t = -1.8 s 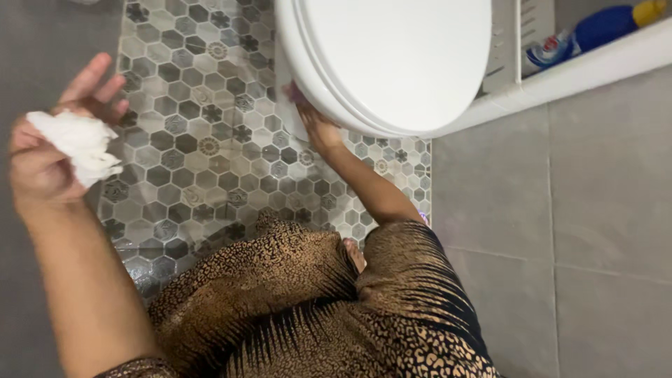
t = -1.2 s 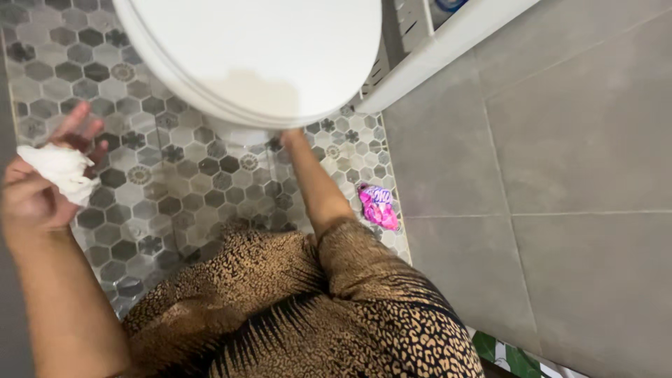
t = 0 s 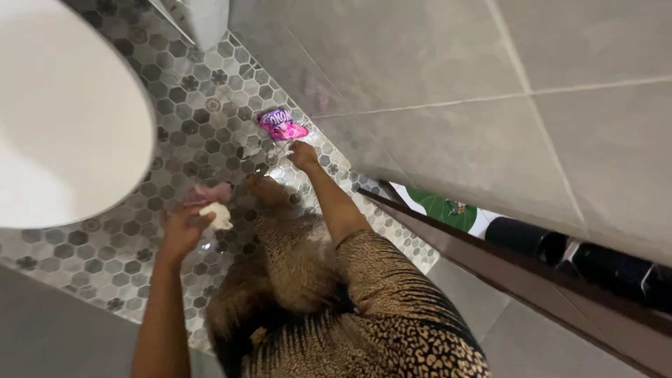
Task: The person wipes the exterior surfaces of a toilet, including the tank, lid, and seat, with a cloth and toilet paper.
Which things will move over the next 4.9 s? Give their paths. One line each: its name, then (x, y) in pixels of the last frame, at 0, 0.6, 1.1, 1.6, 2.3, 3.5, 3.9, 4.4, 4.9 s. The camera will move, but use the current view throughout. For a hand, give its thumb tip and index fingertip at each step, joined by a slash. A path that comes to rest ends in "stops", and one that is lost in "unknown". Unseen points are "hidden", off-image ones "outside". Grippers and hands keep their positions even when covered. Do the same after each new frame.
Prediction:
pink cloth: (212, 193) (204, 169) (171, 241) (80, 235) outside outside outside outside hidden
crumpled white tissue wad: (216, 216) (213, 188) (188, 257) (116, 268) outside outside outside outside hidden
pink detergent packet: (281, 125) (278, 123) (196, 122) outside outside hidden hidden hidden hidden
left hand: (215, 216)/(212, 208) (212, 186)/(217, 179) (186, 255)/(188, 244) (114, 269)/(116, 254) outside outside outside outside unknown
right hand: (284, 155)/(288, 145) (270, 136)/(273, 109) (206, 140)/(201, 97) outside outside unknown

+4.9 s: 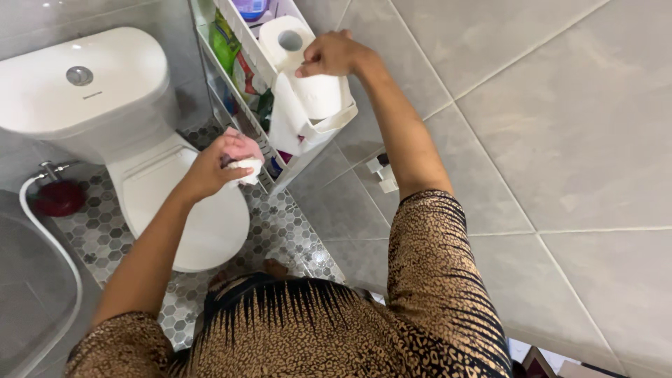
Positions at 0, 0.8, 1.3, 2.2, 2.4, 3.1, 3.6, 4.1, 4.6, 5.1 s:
pink cloth: (240, 147) (243, 184) (167, 72) (151, 59) hidden hidden hidden hidden hidden hidden
crumpled white tissue wad: (246, 170) (207, 197) (147, 107) (151, 104) (173, 117) (228, 149) (259, 168) (244, 162) (238, 193) (231, 223)
toilet paper roll: (317, 92) (273, 83) (318, 134) (331, 136) (347, 125) (343, 75) (292, 45) (279, 37) (268, 38) (320, 57)
length of white toilet paper: hidden hidden (231, 96) (107, 50) (175, 87) (118, 118) (246, 123) (238, 117) (251, 147) (211, 175)
left hand: (249, 172)/(242, 147) (202, 213)/(240, 175) (194, 138)/(207, 82) (173, 98)/(159, 66) (168, 122)/(161, 98) (124, 120)/(114, 104) (285, 150)/(275, 126) (262, 133)/(265, 122) (269, 143)/(269, 128) (215, 159)/(210, 133)
right hand: (299, 76)/(324, 72) (382, 46)/(283, 51) (397, 74)/(308, 95) (398, 80)/(333, 96) (410, 67)/(350, 86) (401, 26)/(361, 35) (366, 1)/(298, 21) (345, 7)/(299, 14) (311, 15)/(289, 22) (367, 48)/(345, 54)

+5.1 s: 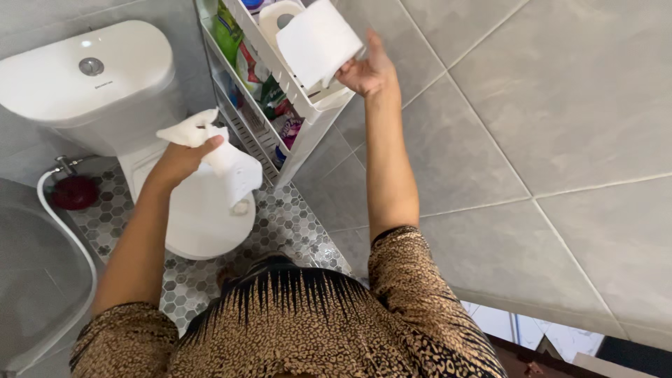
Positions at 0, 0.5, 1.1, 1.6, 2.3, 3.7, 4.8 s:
pink cloth: hidden hidden hidden (128, 220) hidden (81, 243) (136, 279)
crumpled white tissue wad: (240, 207) (240, 207) (240, 207) (228, 201) (180, 179) hidden hidden
toilet paper roll: (319, 42) (310, 61) (306, 77) (306, 77) (306, 77) (306, 77) hidden
length of white toilet paper: (217, 155) (186, 152) (183, 157) (82, 202) (147, 192) (163, 163) (217, 152)
left hand: (221, 139)/(215, 116) (193, 145)/(187, 136) (183, 143)/(178, 131) (108, 184)/(115, 191) (144, 181)/(145, 187) (79, 238)/(72, 233) (135, 275)/(129, 274)
right hand: (365, 33)/(343, 40) (345, 62)/(331, 66) (333, 53)/(343, 57) (241, 215)/(233, 207) (189, 165)/(181, 175) (156, 159)/(156, 151) (222, 160)/(215, 151)

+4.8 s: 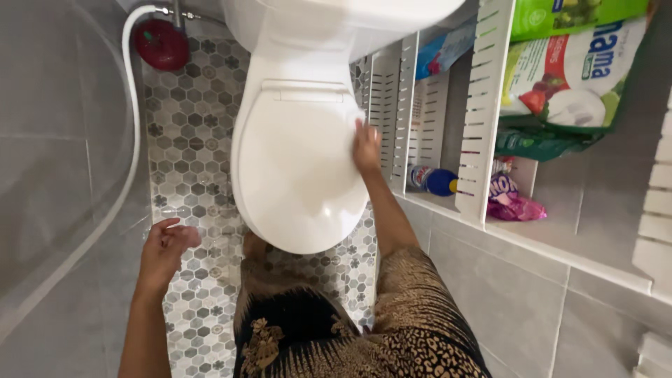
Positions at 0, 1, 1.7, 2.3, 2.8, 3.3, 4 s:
pink cloth: (185, 236) (171, 229) (227, 261) (238, 282) (221, 280) (208, 293) (222, 305)
length of white toilet paper: (358, 122) (285, 79) (359, 150) (359, 144) (267, 112) (227, 182) (243, 139)
left hand: (187, 234)/(179, 221) (173, 227)/(166, 214) (227, 259)/(224, 245) (237, 280)/(237, 268) (219, 278)/(218, 265) (210, 292)/(205, 275) (222, 304)/(221, 288)
right hand: (356, 134)/(357, 118) (281, 91)/(279, 92) (358, 167)/(352, 151) (350, 162)/(352, 145) (267, 131)/(256, 122) (238, 185)/(242, 183) (254, 154)/(248, 152)

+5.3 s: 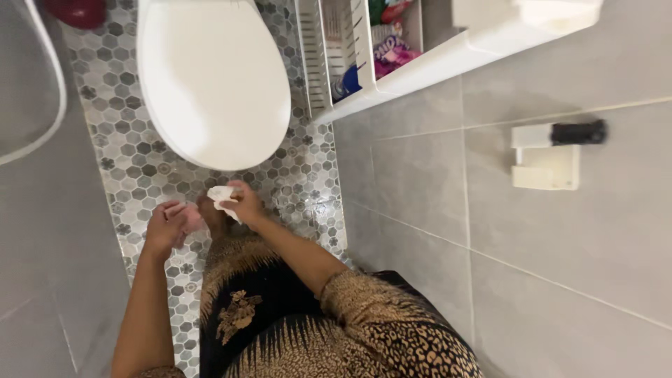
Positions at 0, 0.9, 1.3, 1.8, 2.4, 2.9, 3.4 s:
pink cloth: (188, 218) (264, 305) hidden hidden hidden hidden hidden
length of white toilet paper: (224, 200) (278, 309) (289, 355) outside outside outside outside
left hand: (186, 213)/(178, 201) (260, 304)/(262, 294) (306, 353)/(294, 332) outside outside outside outside
right hand: (226, 195)/(230, 183) (271, 309)/(278, 285) (290, 328)/(279, 321) (307, 366)/(287, 358) (327, 376)/(300, 363) outside/(298, 368) outside/(300, 374)

